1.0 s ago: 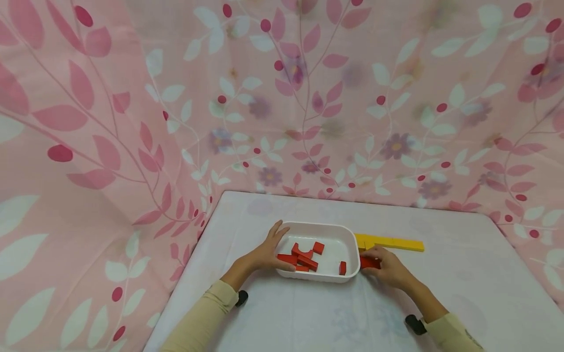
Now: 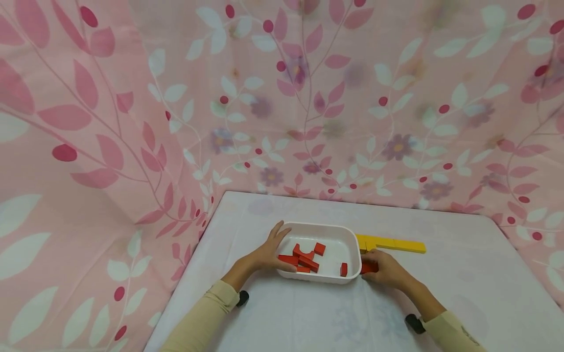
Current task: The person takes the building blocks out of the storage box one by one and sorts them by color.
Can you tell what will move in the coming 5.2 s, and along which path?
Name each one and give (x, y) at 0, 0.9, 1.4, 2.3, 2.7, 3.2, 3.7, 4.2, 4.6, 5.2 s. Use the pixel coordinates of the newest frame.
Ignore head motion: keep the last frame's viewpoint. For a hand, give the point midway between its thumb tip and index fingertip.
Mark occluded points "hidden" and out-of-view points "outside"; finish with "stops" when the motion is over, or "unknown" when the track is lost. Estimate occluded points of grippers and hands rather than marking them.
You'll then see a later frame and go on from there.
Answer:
small red square block: (344, 269) (344, 269) (344, 269) (342, 265) (344, 253) (347, 248) (358, 245) (374, 250) (385, 257) (388, 266)
right hand: (358, 269) (347, 256) (337, 266) (336, 267) (340, 255) (344, 250) (357, 244) (373, 249) (384, 258) (386, 270)

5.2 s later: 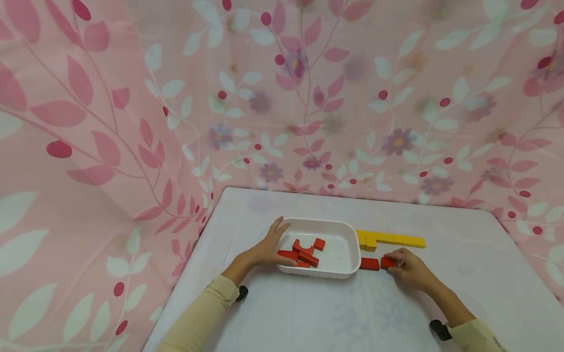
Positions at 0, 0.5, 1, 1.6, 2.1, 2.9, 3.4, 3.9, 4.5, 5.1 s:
red arch block: (303, 249) (303, 249) (303, 249) (303, 249) (303, 249) (303, 249) (303, 249) (303, 248) (305, 245) (307, 238)
right hand: (385, 265) (382, 268) (381, 267) (376, 246) (343, 248) (304, 255) (302, 255) (301, 253) (308, 251) (307, 241)

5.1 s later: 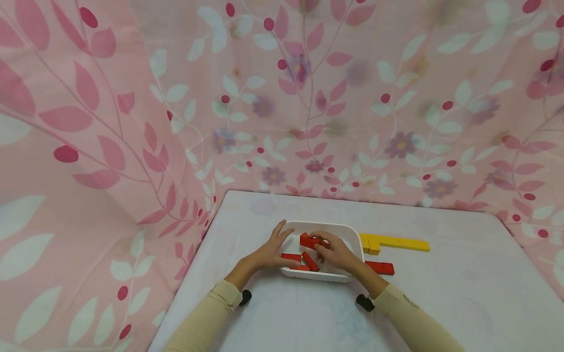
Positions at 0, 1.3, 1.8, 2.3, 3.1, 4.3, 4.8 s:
red arch block: (310, 242) (327, 242) (353, 242) (380, 249) (409, 268) stops
right hand: (309, 245) (329, 239) (356, 237) (382, 247) (411, 268) (408, 272) (409, 273)

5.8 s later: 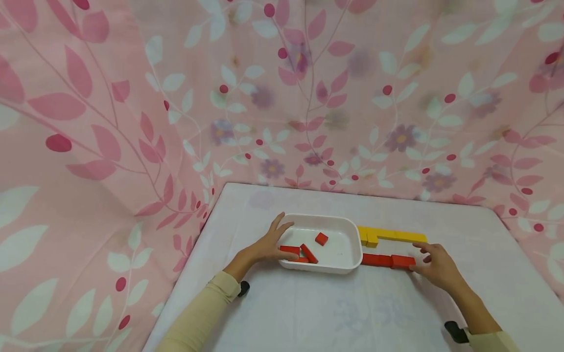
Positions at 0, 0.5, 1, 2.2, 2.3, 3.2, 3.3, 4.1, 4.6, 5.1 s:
right hand: (409, 259) (385, 238) (355, 235) (317, 253) (316, 257) stops

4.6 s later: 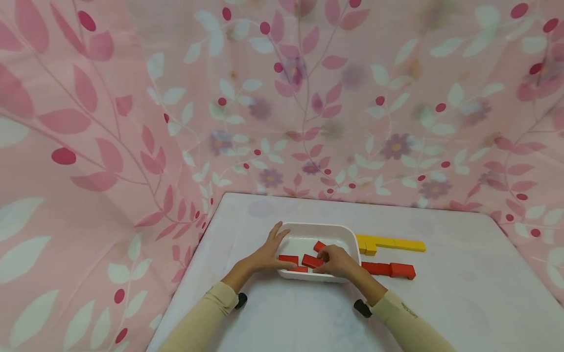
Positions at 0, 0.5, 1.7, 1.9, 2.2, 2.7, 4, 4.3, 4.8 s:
flat red rectangular block: (312, 262) (314, 262) (315, 251) (314, 253) (315, 250) (316, 244) (394, 245) (414, 256) (429, 270)
right hand: (313, 267) (315, 268) (315, 256) (315, 257) (316, 254) (317, 248) (398, 250) (419, 261) (434, 277)

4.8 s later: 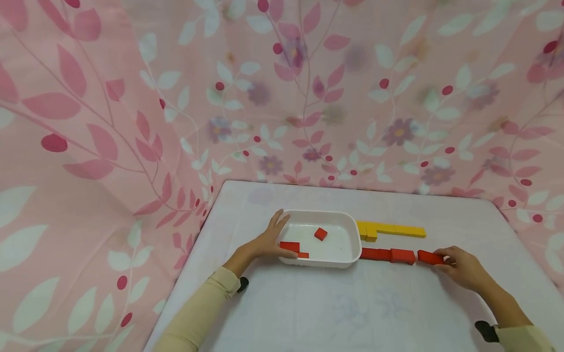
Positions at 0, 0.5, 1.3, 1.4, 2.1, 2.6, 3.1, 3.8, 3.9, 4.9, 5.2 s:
right hand: (435, 264) (430, 265) (428, 263) (429, 263) (413, 247) (379, 243) (355, 239) (321, 235) (318, 233) (313, 233) (314, 236)

